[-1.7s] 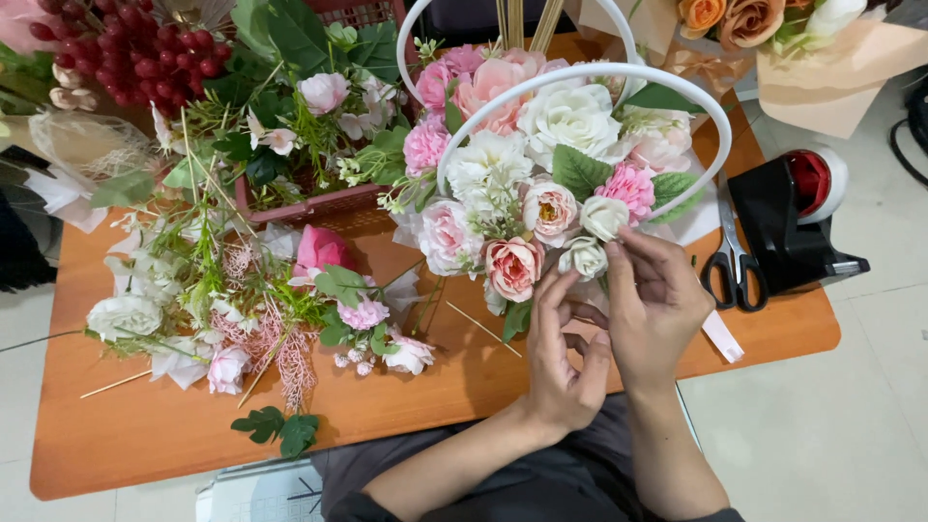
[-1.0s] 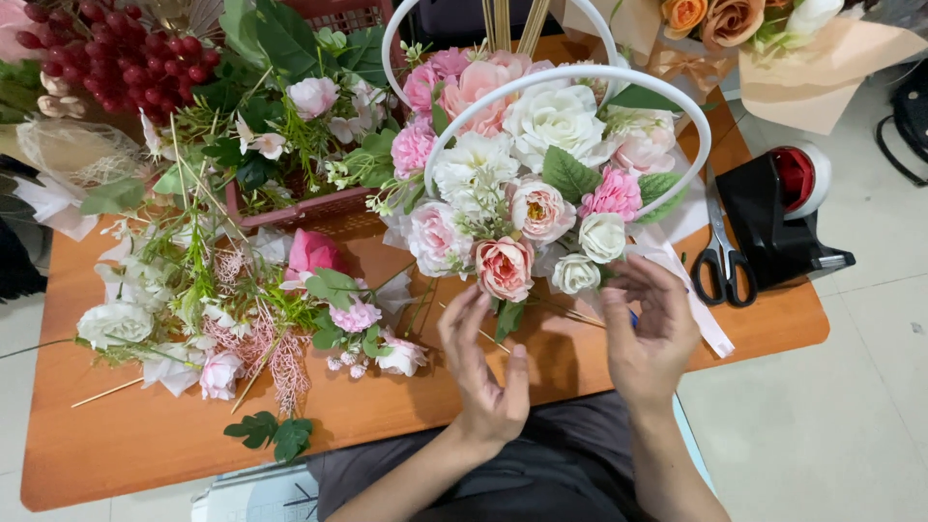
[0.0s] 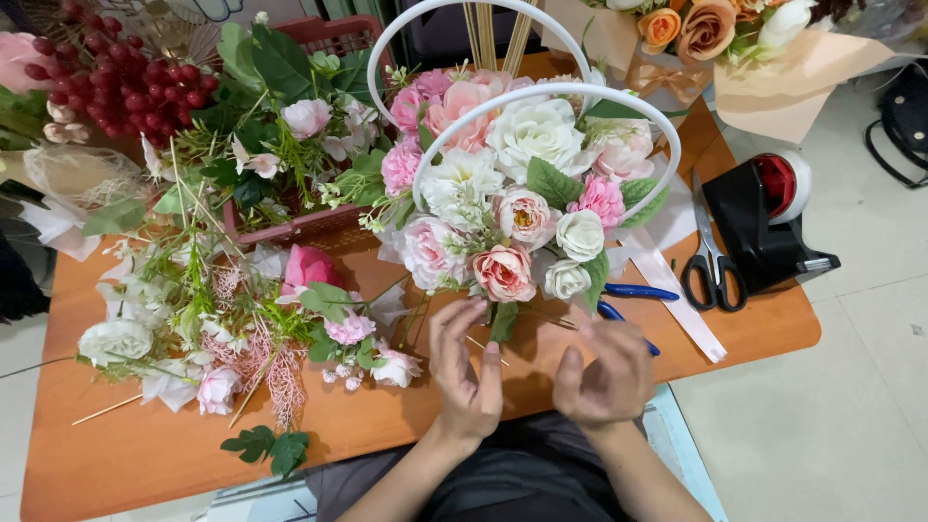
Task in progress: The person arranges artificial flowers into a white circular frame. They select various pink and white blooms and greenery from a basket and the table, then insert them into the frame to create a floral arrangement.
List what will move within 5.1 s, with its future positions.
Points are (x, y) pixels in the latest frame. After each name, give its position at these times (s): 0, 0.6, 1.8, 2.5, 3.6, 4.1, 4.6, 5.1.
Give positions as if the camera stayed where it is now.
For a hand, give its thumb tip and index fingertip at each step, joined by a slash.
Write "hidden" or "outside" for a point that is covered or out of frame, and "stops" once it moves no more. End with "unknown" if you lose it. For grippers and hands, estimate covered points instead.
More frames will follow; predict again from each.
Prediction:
pale pink peony stem: (396, 367) (396, 367) (396, 367) (396, 374) (521, 359) (510, 357) (398, 376) (389, 369)
left hand: (487, 340)/(481, 305) (472, 307)/(481, 292) (255, 375)/(259, 351) (292, 385)/(296, 364) (194, 397)/(201, 386) (195, 408)/(169, 391) (224, 393)/(192, 368) (156, 403)/(137, 384)
right hand: (570, 339)/(577, 321) (512, 304)/(512, 264) (530, 333)/(534, 307) (405, 353)/(394, 354) (483, 358)/(491, 330) (474, 358)/(483, 335) (397, 359)/(390, 358) (333, 184)/(320, 154)

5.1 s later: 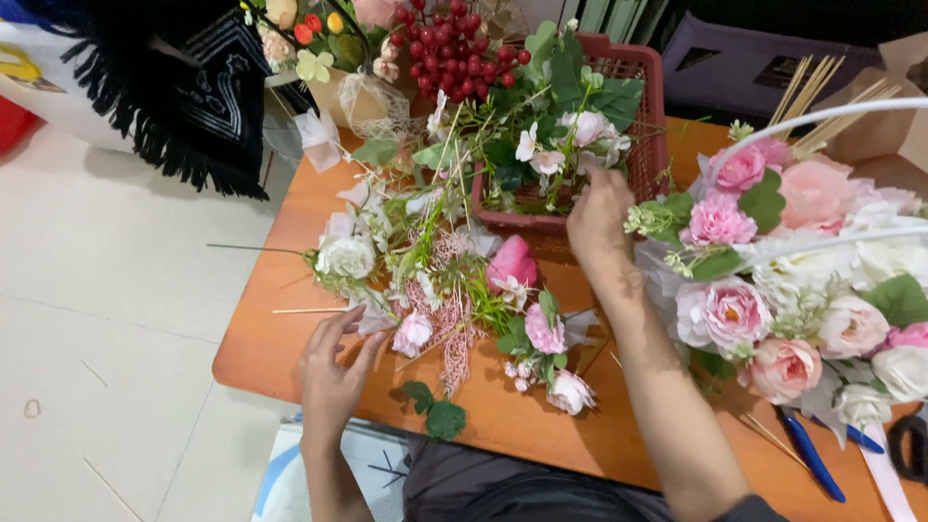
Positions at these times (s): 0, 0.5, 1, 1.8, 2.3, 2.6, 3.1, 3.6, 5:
pink flower sprig with feathery greenery: (589, 130) (576, 182) (426, 291) stops
pale pink blossom sprig with short green stem: (539, 155) (539, 155) (539, 155) (586, 212) (559, 296) (582, 293) (577, 315) (646, 401) (866, 438)
small white flower sprig with greenery: hidden hidden hidden (505, 236) (496, 286) (478, 283) hidden hidden hidden
left hand: (378, 334)/(365, 310) (363, 322)/(352, 298) (376, 319)/(366, 295) (379, 310)/(374, 294) (510, 292)/(505, 242) (462, 269)/(472, 250) (506, 291)/(543, 240) (645, 386)/(657, 378) (813, 414)/(807, 408)
right hand: (582, 200)/(582, 169) (568, 181)/(572, 179) (524, 208)/(502, 190) (593, 200)/(596, 181) (553, 280)/(557, 257) (588, 281)/(587, 253) (595, 330)/(602, 277) (670, 481)/(676, 443) (887, 471)/(909, 455)

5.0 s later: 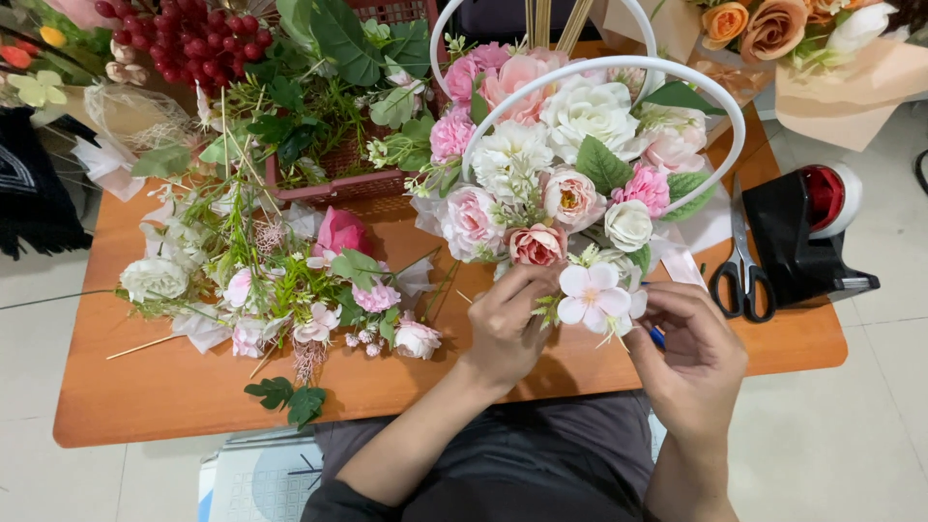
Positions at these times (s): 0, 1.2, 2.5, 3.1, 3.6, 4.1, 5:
pale pink blossom sprig with short green stem: (592, 296) (567, 378) (418, 371) (132, 299) (112, 251) (124, 249) (123, 258)
left hand: (560, 289)/(559, 285) (499, 353)/(508, 349) (317, 371)/(341, 369) (177, 356)/(183, 356) (156, 324)/(161, 329) (168, 315)/(170, 318) (156, 328)/(158, 327)
right hand: (627, 319)/(640, 298) (532, 363)/(542, 354) (392, 401)/(417, 371) (332, 196)/(325, 173) (315, 146)/(317, 138) (345, 106)/(337, 103) (356, 115)/(349, 93)

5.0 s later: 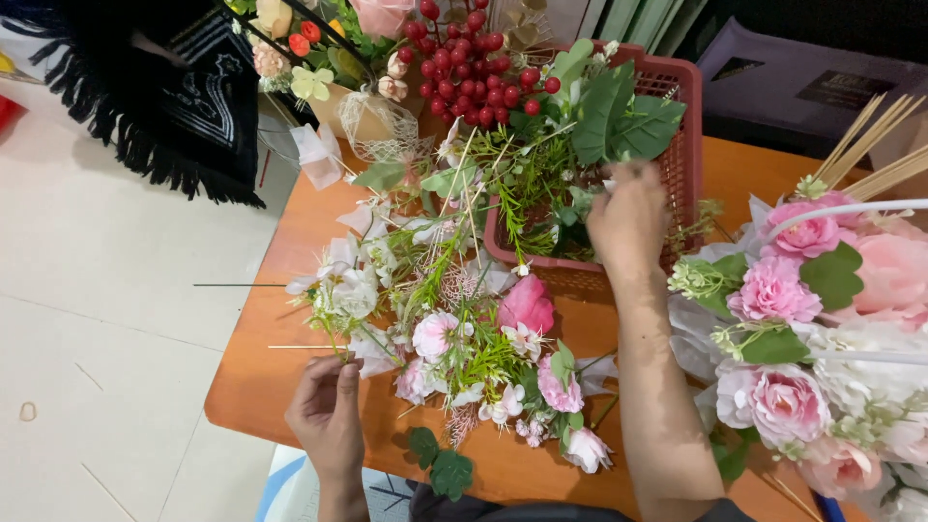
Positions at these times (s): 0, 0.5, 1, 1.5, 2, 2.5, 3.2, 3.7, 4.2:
pale pink blossom sprig with short green stem: (334, 278) (343, 279) (451, 260) stops
pale pink double blossom on wooden skewer: hidden hidden (696, 166) (711, 513) outside outside outside outside outside
left hand: (351, 364)/(350, 363) (375, 367)/(374, 369) (477, 351)/(461, 338) outside outside outside outside/(840, 459) outside/(830, 460) outside
right hand: (600, 199)/(598, 172) (556, 158)/(555, 148) (613, 265)/(599, 253) (647, 466)/(651, 456) outside outside outside outside (906, 511)/(900, 504)

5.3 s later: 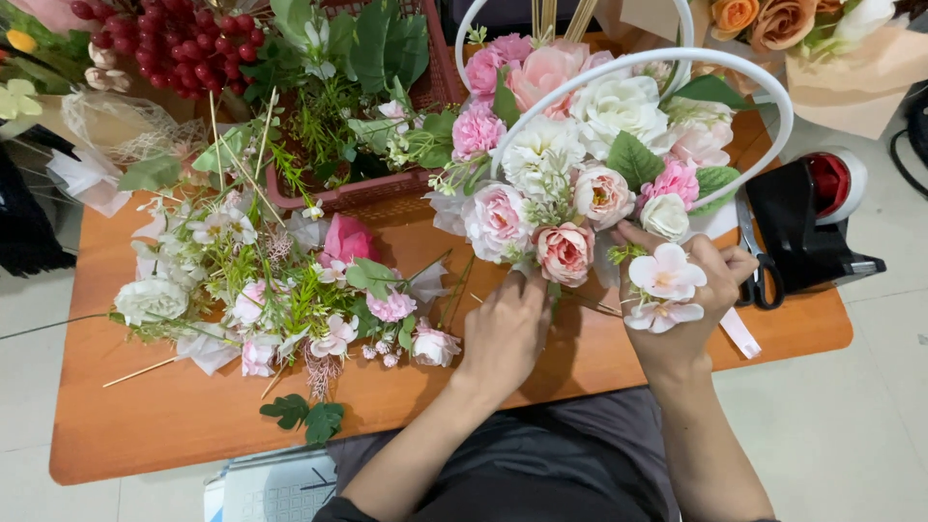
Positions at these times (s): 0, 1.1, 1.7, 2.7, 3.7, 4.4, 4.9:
pale pink double blossom on wooden skewer: (663, 287) (643, 272) (656, 258) (638, 232) (607, 231) (603, 231) (621, 233)
left hand: (546, 308)/(535, 276) (549, 304)/(545, 289) (549, 279)/(549, 283) (500, 277)/(501, 278) (490, 288)/(492, 287) (487, 284)/(489, 281) (541, 270)/(546, 266)
right hand: (638, 248)/(628, 231) (609, 248)/(612, 236) (616, 244)/(614, 229) (617, 226)/(627, 255) (599, 230)/(612, 249) (594, 225)/(610, 250) (610, 244)/(617, 244)

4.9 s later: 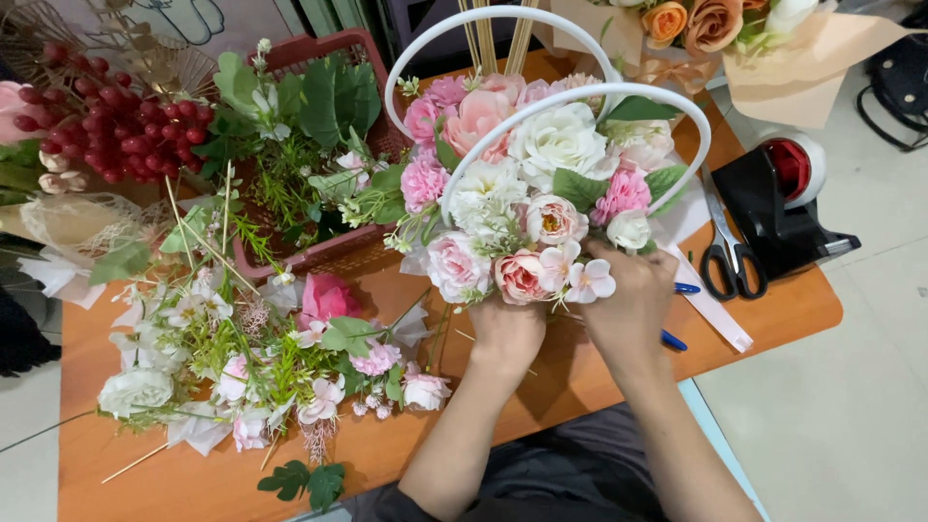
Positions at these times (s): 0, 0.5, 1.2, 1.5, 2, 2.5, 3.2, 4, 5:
pale pink double blossom on wooden skewer: (576, 273) (591, 259) (601, 290) (578, 306) (596, 296) (596, 296) (596, 296) (596, 296) (593, 305)
sprig of two small white roses: (628, 231) (628, 231) (628, 231) (628, 231) (628, 231) (628, 231) (603, 250) (596, 259) hidden
left hand: (518, 300)/(522, 295) (524, 303)/(528, 297) (552, 302)/(561, 278) (546, 299)/(562, 296) (506, 324)/(501, 307) (529, 325)/(520, 322) (578, 355)/(586, 316) (564, 343)/(586, 318) (550, 340)/(564, 305)
right hand: (577, 270)/(583, 269) (595, 284)/(602, 280) (602, 279)/(593, 272) (591, 289)/(590, 307) (632, 277)/(625, 275) (593, 271)/(602, 278) (592, 268)/(584, 278) (603, 293)/(601, 270) (585, 279)/(589, 290)

